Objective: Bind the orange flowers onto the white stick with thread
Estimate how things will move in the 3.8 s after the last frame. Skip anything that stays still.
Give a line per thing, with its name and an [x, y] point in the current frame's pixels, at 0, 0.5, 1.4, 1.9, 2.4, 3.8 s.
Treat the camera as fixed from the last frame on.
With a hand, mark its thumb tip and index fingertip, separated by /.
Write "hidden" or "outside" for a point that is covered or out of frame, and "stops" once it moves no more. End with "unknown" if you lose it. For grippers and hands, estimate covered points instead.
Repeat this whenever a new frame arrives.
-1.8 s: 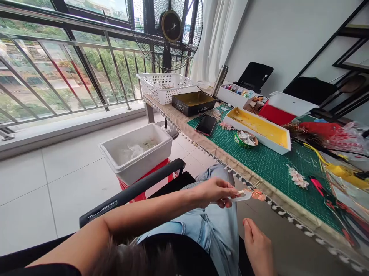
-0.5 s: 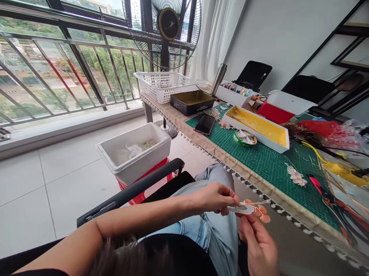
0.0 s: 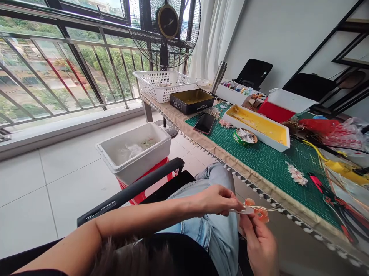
white stick with orange flowers: [251, 211] [249, 208] [247, 240] [237, 192] [233, 169] [236, 177]
thin pale thread: hidden hidden [244, 204] [236, 206] [228, 207] hidden
left hand: [247, 207]/[236, 210] [243, 204]/[236, 209] [238, 236]/[237, 230] [228, 195]/[228, 194] [229, 171]/[227, 175] [228, 176]/[226, 180]
right hand: [241, 214]/[237, 205] [241, 215]/[236, 207] [247, 200]/[242, 201] unknown

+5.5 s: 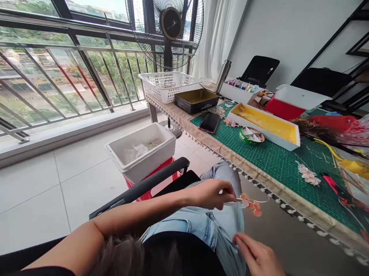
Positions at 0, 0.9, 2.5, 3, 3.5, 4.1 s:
white stick with orange flowers: [246, 203] [248, 178] outside [245, 193] [254, 193] [244, 179]
thin pale thread: [237, 221] [243, 204] [263, 218] hidden hidden [240, 197]
left hand: [235, 198]/[234, 202] [242, 179]/[240, 184] [253, 257]/[245, 261] [237, 195]/[236, 192] [242, 196]/[242, 193] [237, 184]/[235, 183]
right hand: [235, 239]/[233, 249] [248, 221]/[243, 223] [265, 208]/[259, 211] unknown

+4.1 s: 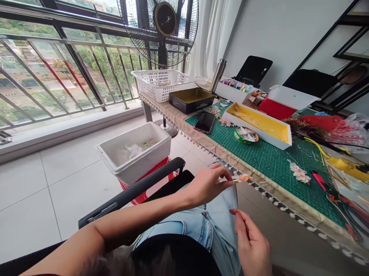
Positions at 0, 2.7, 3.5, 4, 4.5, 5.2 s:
white stick with orange flowers: [239, 179] [248, 194] [259, 241] [240, 200] [249, 198] [242, 189]
thin pale thread: [235, 197] hidden [262, 206] hidden hidden [235, 202]
left hand: [233, 185]/[231, 183] [243, 187]/[240, 197] [247, 238]/[246, 234] [232, 204]/[231, 198] [237, 202]/[237, 198] [232, 193]/[231, 189]

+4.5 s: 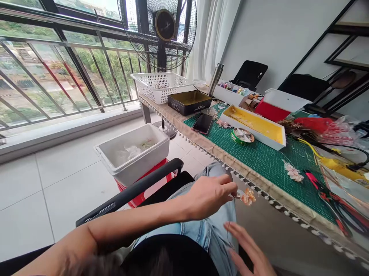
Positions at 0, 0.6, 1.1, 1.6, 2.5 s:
white stick with orange flowers: [244, 195] [238, 187] [235, 175] [226, 161] [245, 193]
thin pale thread: hidden [231, 200] [229, 202] [217, 190] hidden
left hand: [232, 199]/[233, 195] [228, 191]/[227, 187] [227, 175]/[224, 180] [224, 162]/[226, 166] [234, 189]/[234, 192]

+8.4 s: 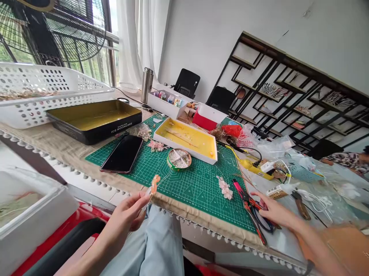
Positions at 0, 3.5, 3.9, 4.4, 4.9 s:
white stick with orange flowers: [153, 188] [109, 245] [113, 244] [115, 244] [113, 241]
left hand: [150, 192]/[146, 203] [115, 238]/[110, 256] [116, 243]/[110, 261] [118, 241]/[113, 258] [117, 240]/[111, 257]

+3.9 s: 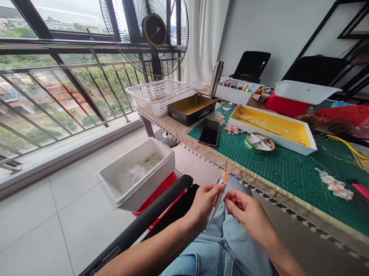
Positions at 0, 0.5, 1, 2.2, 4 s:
white stick with orange flowers: [223, 186] [222, 187] [221, 185] [219, 183] [249, 168]
left hand: [227, 184]/[220, 196] [225, 185]/[221, 195] [225, 184]/[220, 194] [223, 179]/[216, 193] [252, 167]/[245, 178]
right hand: [223, 199]/[225, 205] [225, 195]/[225, 199] [226, 193]/[227, 199] [220, 198]/[220, 203] [306, 152]/[304, 156]

